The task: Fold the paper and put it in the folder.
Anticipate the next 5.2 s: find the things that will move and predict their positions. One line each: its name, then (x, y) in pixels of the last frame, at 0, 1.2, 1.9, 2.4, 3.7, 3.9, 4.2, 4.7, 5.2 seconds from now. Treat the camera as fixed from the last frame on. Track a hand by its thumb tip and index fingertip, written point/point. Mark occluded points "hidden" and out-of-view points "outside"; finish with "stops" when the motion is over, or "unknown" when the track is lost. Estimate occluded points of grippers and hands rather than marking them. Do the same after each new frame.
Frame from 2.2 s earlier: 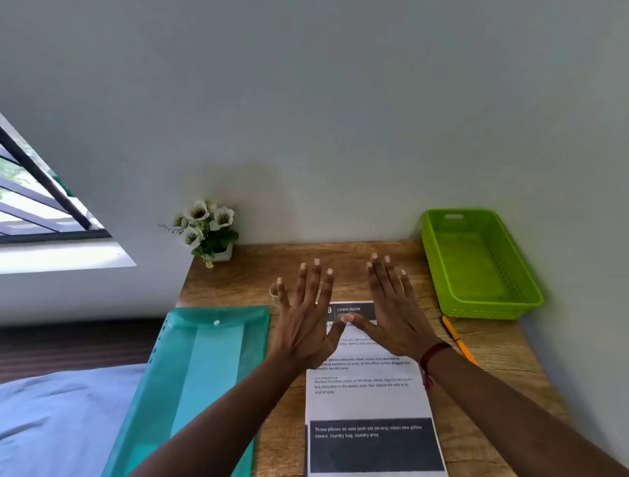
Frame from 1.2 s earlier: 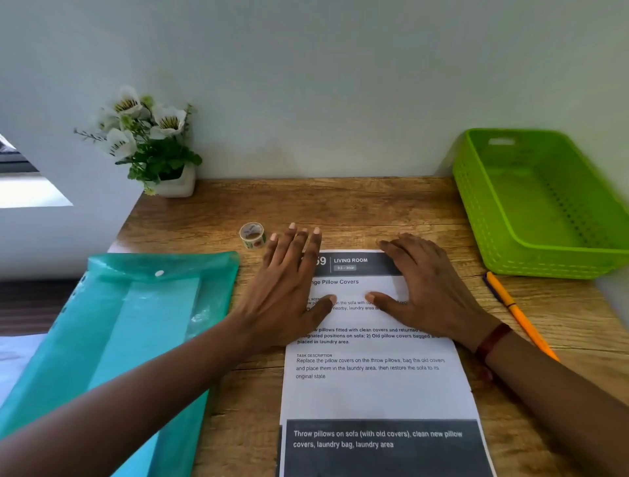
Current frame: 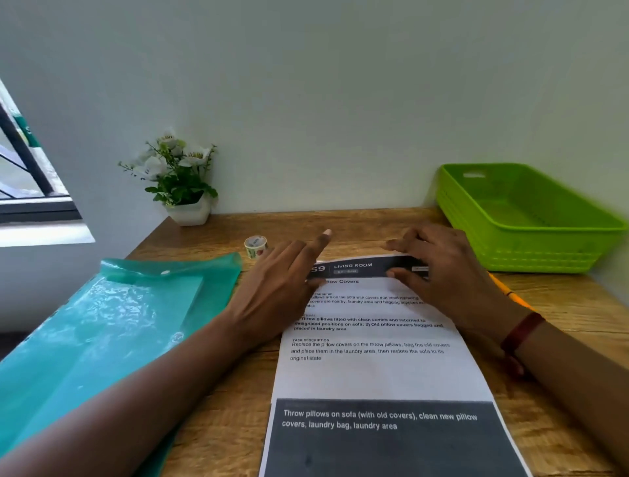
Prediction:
printed pillow-cover instruction sheet: (375, 352) (366, 359) (369, 345) (367, 344) (361, 330) (365, 328) (363, 328) (348, 327) (350, 329)
left hand: (326, 277)/(324, 228) (337, 319)/(340, 272) (325, 305)/(320, 263) (323, 297)/(317, 256) (302, 276)/(310, 244) (304, 279)/(314, 260) (311, 293)/(324, 268) (332, 320)/(336, 278) (331, 315)/(334, 276)
right hand: (390, 268)/(388, 241) (350, 337)/(343, 278) (387, 312)/(370, 269) (384, 297)/(377, 262) (398, 263)/(388, 252) (398, 271)/(386, 267) (385, 296)/(366, 273) (364, 337)/(350, 281) (366, 329)/(353, 279)

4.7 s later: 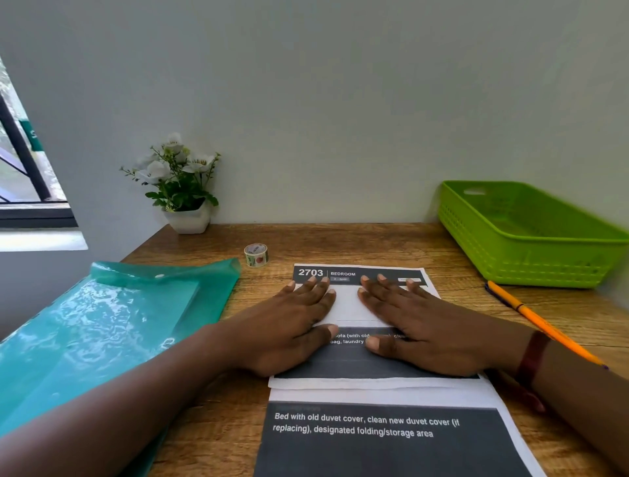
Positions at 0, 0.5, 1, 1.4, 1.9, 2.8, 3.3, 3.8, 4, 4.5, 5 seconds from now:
printed pillow-cover instruction sheet: (356, 330) (356, 331) (365, 331) (363, 323) (365, 303) (352, 299) (345, 301) (352, 300) (352, 302) (390, 289) (390, 289)
left hand: (335, 328)/(339, 286) (335, 323)/(337, 283) (327, 321)/(325, 283) (326, 313)/(329, 259) (317, 283)/(318, 239) (324, 319)/(328, 299) (342, 337)/(343, 285) (343, 334)/(335, 281) (342, 333)/(334, 280) (327, 304)/(318, 256) (140, 309)/(135, 266)
right hand: (370, 346)/(354, 288) (374, 337)/(357, 287) (393, 318)/(373, 283) (387, 314)/(378, 253) (400, 269)/(394, 240) (388, 315)/(368, 284) (362, 348)/(349, 288) (376, 325)/(371, 281) (377, 326)/(370, 279) (361, 271)/(359, 243) (219, 284)/(220, 239)

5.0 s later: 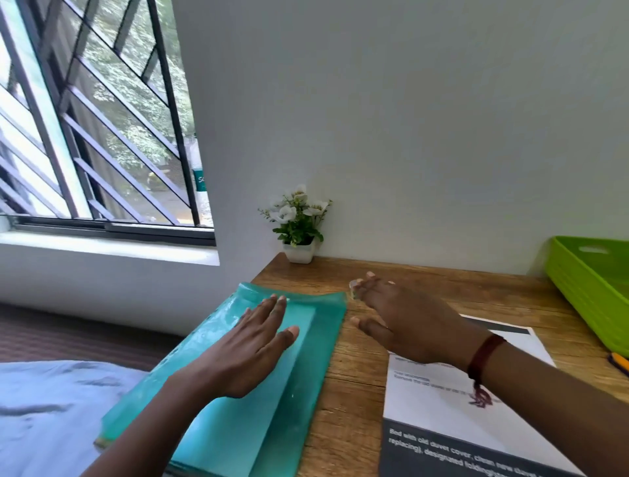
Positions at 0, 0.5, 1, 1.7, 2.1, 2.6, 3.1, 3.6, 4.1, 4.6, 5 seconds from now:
long white envelope: (254, 388) (254, 388) (254, 388) (254, 388) (254, 388) (254, 388) (262, 343) (253, 317) (258, 267) (242, 248) (233, 236)
teal plastic folder: (241, 384) (250, 371) (251, 362) (253, 358) (254, 355) (254, 353) (254, 357) (249, 353) (254, 361) (256, 364) (260, 343)
left hand: (294, 326)/(283, 292) (210, 338)/(188, 316) (205, 342)/(186, 318) (196, 339)/(180, 315) (194, 339)/(182, 318) (194, 337)/(185, 319) (191, 338)/(183, 321) (194, 340)/(185, 324) (195, 343)/(185, 328) (195, 340)/(184, 326) (224, 281)/(203, 257)
right hand: (348, 316)/(345, 278) (289, 305)/(287, 295) (288, 292)/(290, 299) (292, 286)/(290, 285) (288, 294)/(292, 295) (282, 310)/(282, 305) (293, 291)/(287, 292) (297, 256)/(295, 256) (306, 227)/(286, 216) (306, 199)/(288, 187) (316, 178)/(308, 167)

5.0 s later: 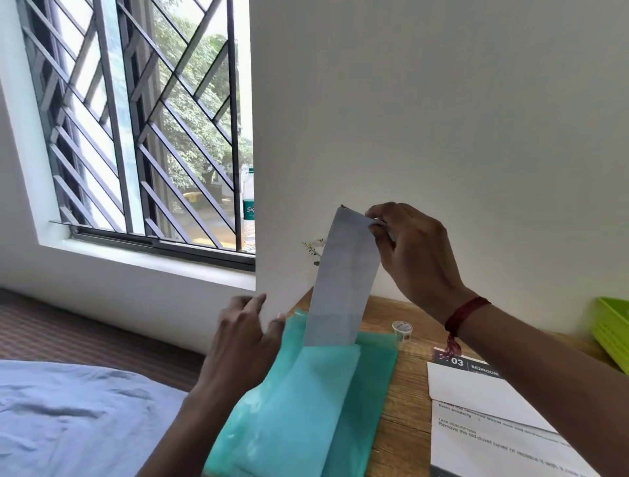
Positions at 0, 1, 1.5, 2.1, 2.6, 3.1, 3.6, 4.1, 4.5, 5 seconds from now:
long white envelope: (344, 278) (480, 318) (485, 341) (499, 351) (484, 347) (515, 338) (500, 343) (494, 345) (489, 347) (508, 344)
left hand: (285, 309)/(265, 285) (491, 366)/(493, 279) (473, 388)/(489, 313) (473, 389)/(494, 321) (467, 377)/(489, 317) (481, 343)/(486, 315) (498, 389)/(507, 309) (489, 386)/(509, 319) (486, 380)/(507, 318) (474, 372)/(477, 306)
right hand: (379, 225)/(373, 215) (552, 331)/(554, 321) (546, 388)/(523, 352) (558, 389)/(556, 343) (579, 381)/(547, 345) (567, 355)/(567, 361) (564, 365)/(534, 353) (538, 379)/(535, 359) (551, 366)/(552, 370) (584, 374)/(583, 369)

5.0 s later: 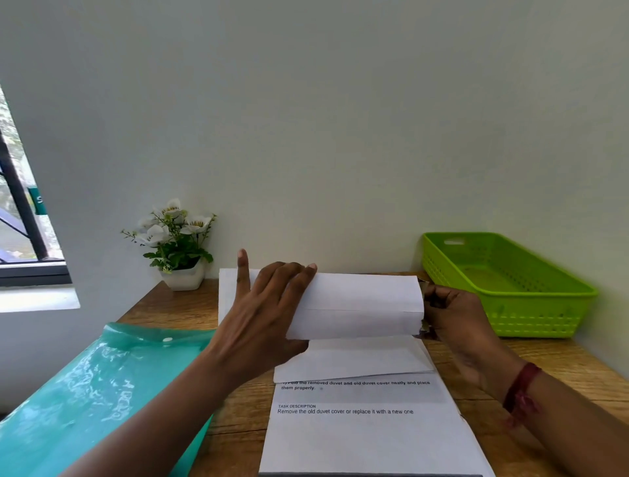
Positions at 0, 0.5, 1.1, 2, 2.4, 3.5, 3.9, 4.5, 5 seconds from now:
printed pillow-cover instruction sheet: (354, 358) (354, 358) (347, 356) (387, 305) (388, 321) (360, 301) (357, 294) (379, 302) hidden
long white envelope: (322, 305) (297, 306) (273, 300) (242, 293) (245, 295) (259, 298) (258, 296) (280, 304) (303, 303)
left hand: (314, 338)/(309, 267) (319, 340)/(304, 263) (292, 334)/(279, 264) (266, 329)/(255, 254) (267, 334)/(262, 258) (278, 332)/(274, 257) (278, 328)/(273, 257) (306, 336)/(294, 266) (322, 334)/(314, 269)
right hand: (406, 308)/(403, 305) (402, 289)/(399, 290) (365, 369)/(353, 325) (424, 288)/(414, 281) (414, 298)/(404, 295) (412, 291)/(423, 269) (413, 293)/(411, 282) (403, 286)/(384, 292) (387, 292)/(375, 298)

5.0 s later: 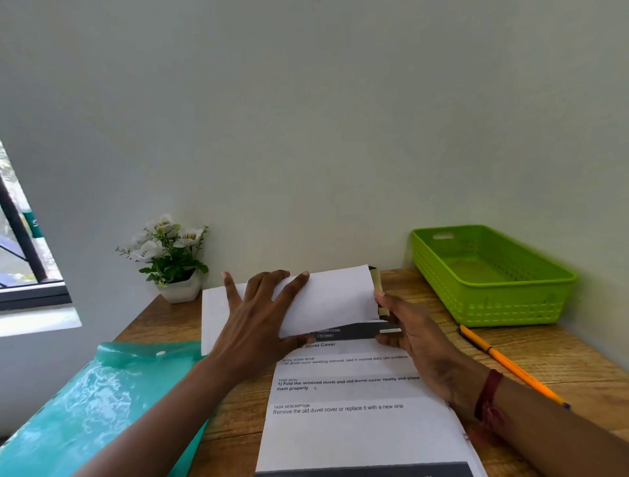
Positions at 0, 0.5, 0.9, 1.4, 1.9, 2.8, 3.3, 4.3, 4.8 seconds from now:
long white envelope: (293, 308) (319, 306) (338, 364) (363, 385) (369, 398) (366, 396) (330, 377) (335, 298) (335, 316)
left hand: (314, 336)/(302, 274) (365, 325)/(338, 256) (375, 302)/(347, 285) (337, 313)/(329, 297) (333, 320)/(338, 314) (325, 320)/(330, 308) (263, 294)/(262, 285) (259, 295)/(257, 293) (254, 319)/(257, 313)
right hand: (372, 291)/(362, 298) (390, 287)/(389, 275) (397, 292)/(402, 264) (372, 316)/(371, 288) (369, 323)/(361, 309) (374, 311)/(370, 293) (343, 377)/(329, 349) (395, 292)/(393, 291) (390, 325)/(390, 321)

